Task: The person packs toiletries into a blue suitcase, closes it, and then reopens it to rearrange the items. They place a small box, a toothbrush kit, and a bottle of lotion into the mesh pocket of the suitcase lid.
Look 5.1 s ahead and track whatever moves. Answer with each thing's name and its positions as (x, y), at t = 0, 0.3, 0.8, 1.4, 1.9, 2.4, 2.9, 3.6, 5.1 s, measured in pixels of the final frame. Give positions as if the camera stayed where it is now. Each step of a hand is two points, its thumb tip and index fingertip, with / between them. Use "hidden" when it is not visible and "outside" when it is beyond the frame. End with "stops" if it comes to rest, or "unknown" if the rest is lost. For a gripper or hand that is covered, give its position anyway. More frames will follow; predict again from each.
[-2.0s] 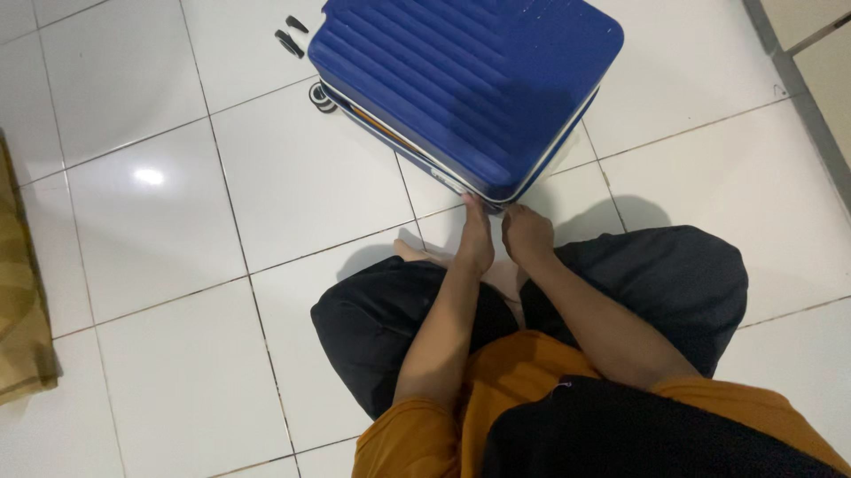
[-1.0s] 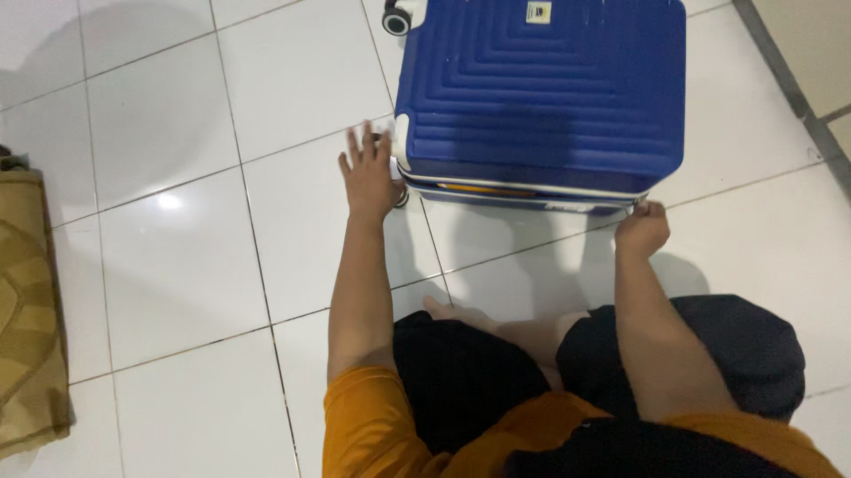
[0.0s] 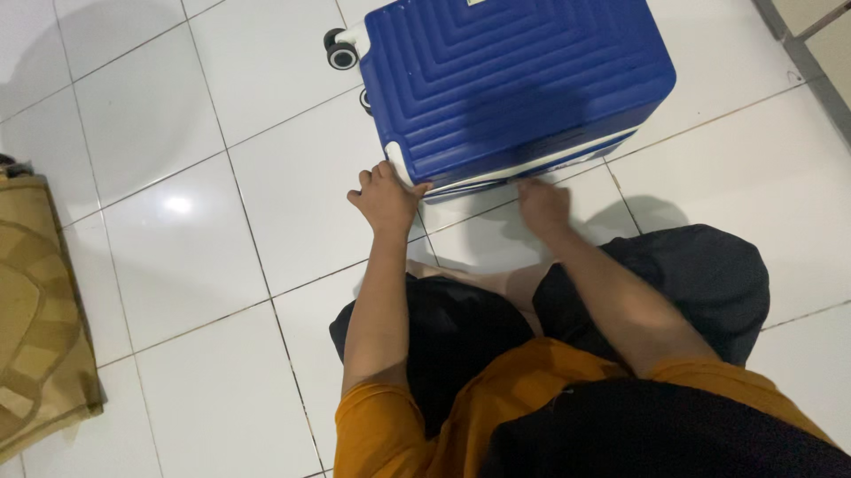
blue hard-shell suitcase: (512, 86) (520, 91) (518, 90) (533, 82) (523, 86) (531, 89) (526, 87) (549, 83) (548, 64)
left hand: (432, 189)/(393, 175) (439, 189)/(401, 178) (458, 193)/(419, 182) (512, 202)/(484, 190) (530, 206)/(507, 184) (549, 223)/(542, 195) (549, 221)/(542, 192) (560, 228)/(550, 192) (501, 219)/(474, 195)
right hand: (522, 186)/(523, 188) (528, 187)/(529, 194) (446, 229)/(450, 227) (469, 244)/(471, 233) (485, 228)/(490, 217) (499, 233)/(504, 225) (505, 231)/(509, 226) (440, 173)/(446, 167) (538, 231)/(535, 226)

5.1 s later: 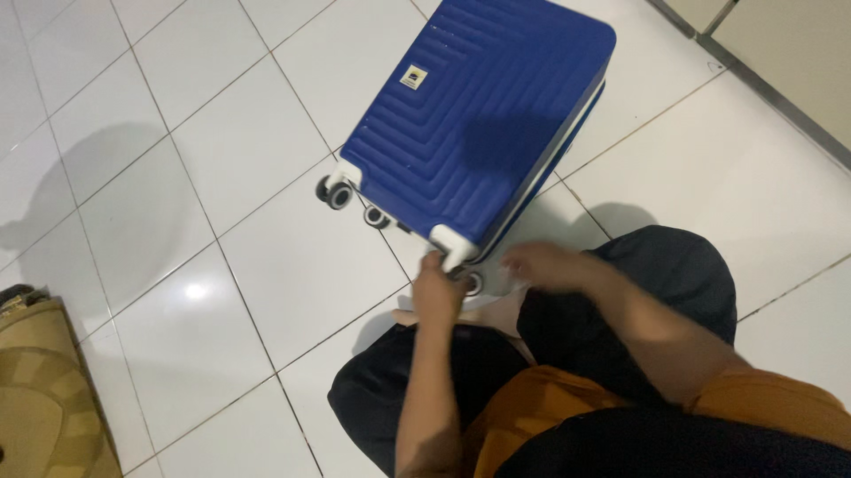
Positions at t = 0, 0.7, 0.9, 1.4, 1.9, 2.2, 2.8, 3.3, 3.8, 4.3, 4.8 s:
blue hard-shell suitcase: (479, 126) (480, 153) (478, 154) (470, 142) (451, 109) (443, 101) (383, 133) (370, 150) (413, 162) stops
left hand: (471, 273)/(441, 255) (397, 298)/(372, 276) (406, 274)/(357, 257) (378, 244)/(346, 253) (339, 242)/(356, 242) (366, 248)/(385, 241) (379, 256)/(395, 242) (371, 282)/(322, 231) (369, 238)/(262, 229) (368, 263)/(291, 220) (392, 255)/(297, 238)
right hand: (508, 276)/(507, 270) (587, 110)/(578, 119) (573, 106)/(562, 116) (566, 86)/(552, 99) (545, 29)/(564, 47) (478, 25)/(518, 12) (357, 88)/(375, 26) (371, 76)/(378, 28) (397, 32)/outside (521, 35)/outside outside

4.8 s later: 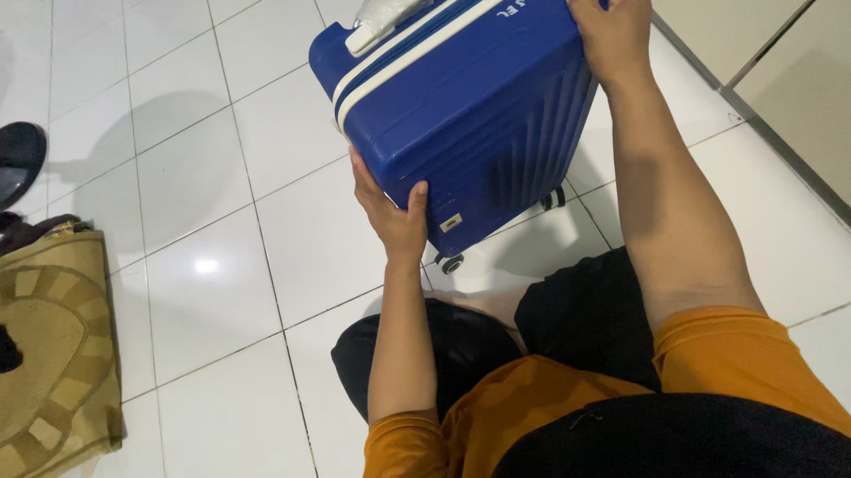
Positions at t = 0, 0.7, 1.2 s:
left hand: (427, 180)/(354, 153) (494, 236)/(483, 208) (418, 180)/(327, 174)
right hand: outside outside/(578, 17) (574, 8)/(580, 31)

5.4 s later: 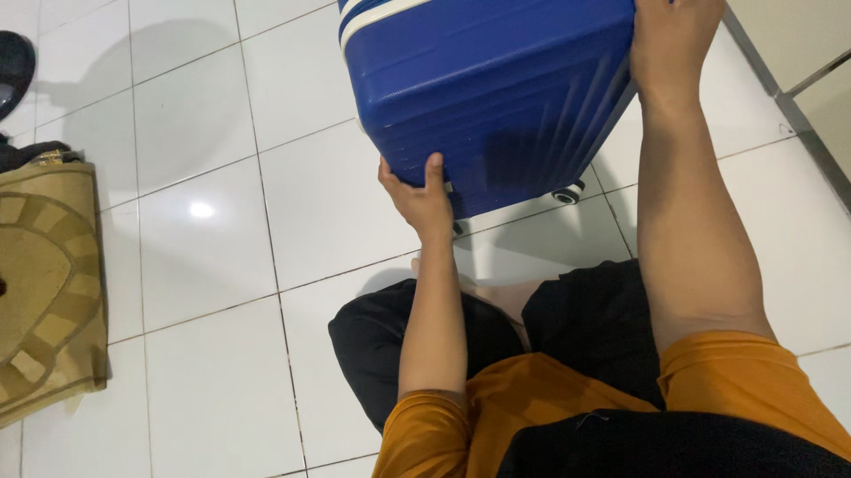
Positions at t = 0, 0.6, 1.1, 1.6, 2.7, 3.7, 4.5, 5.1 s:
blue hard-shell suitcase: (489, 93) (491, 92) (491, 93) (491, 92) (495, 90) (490, 27) (448, 21) (455, 17)
beige cabinet door: (828, 113) (828, 113) (828, 113) (828, 113) (828, 113) (828, 113) (828, 113) outside
left hand: (435, 155)/(387, 151) (426, 151)/(379, 140) (374, 150)/(382, 138) (378, 135)/(380, 128) (413, 127)/(346, 99) (448, 73)/(417, 41) (423, 34)/(404, 30) (449, 32)/(427, 24)
right hand: outside outside outside/(655, 4) outside/(652, 9) outside (519, 79)/(543, 23) outside outside

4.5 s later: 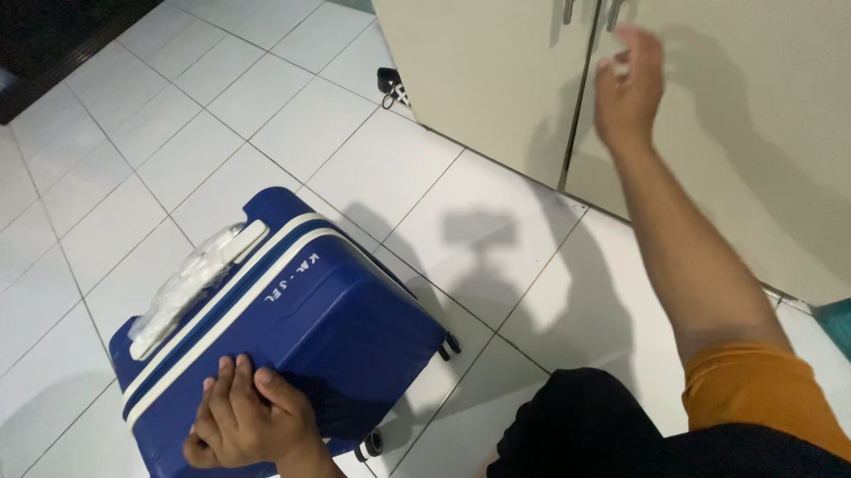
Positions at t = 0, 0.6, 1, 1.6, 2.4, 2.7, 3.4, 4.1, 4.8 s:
blue hard-shell suitcase: (279, 339) (283, 335) (297, 333) (322, 353) (332, 362) (335, 371) (369, 344) (391, 284) (388, 271)
beige cabinet door: (731, 133) (726, 156) (759, 230) outside (837, 455) stops
left hand: (257, 372)/(247, 363) (280, 355)/(264, 348) (324, 334)/(293, 317) (344, 355)/(304, 342) (343, 382)/(313, 363) (347, 392)/(318, 371) (280, 368)/(285, 374) (401, 386)/(424, 372) (351, 375)/(376, 358)
right hand: (605, 70)/(608, 38) (594, 64)/(596, 46) (648, 140)/(642, 139) outside outside outside (465, 263)/(463, 216) (402, 280)/(404, 233) (421, 193)/(432, 188)

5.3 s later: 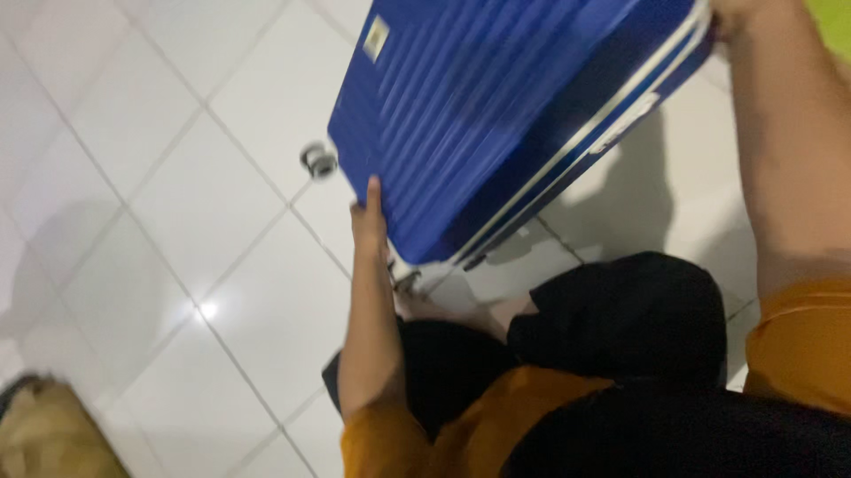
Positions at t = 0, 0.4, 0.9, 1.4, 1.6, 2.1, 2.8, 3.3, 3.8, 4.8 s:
blue hard-shell suitcase: (505, 113) (559, 129) (566, 118) (540, 107) (524, 120) (529, 117) (550, 103) (562, 108) (552, 110) (521, 137)
left hand: (375, 176)/(370, 194) (419, 178)/(389, 194) (441, 192)/(406, 187) (463, 243)/(432, 228) (457, 248)/(426, 225) (469, 263)/(444, 251) (450, 254)/(440, 237) (444, 197)/(450, 181) (466, 235)/(464, 228) (383, 229)/(371, 247)
right hand: outside (701, 69)/(676, 76) (727, 92)/(713, 93) (737, 66)/(745, 50) (590, 123)/(589, 111) (441, 173)/(436, 161) (428, 232)/(430, 231) (525, 185)/(523, 162) (671, 91)/(690, 74) (659, 58)/(645, 84)

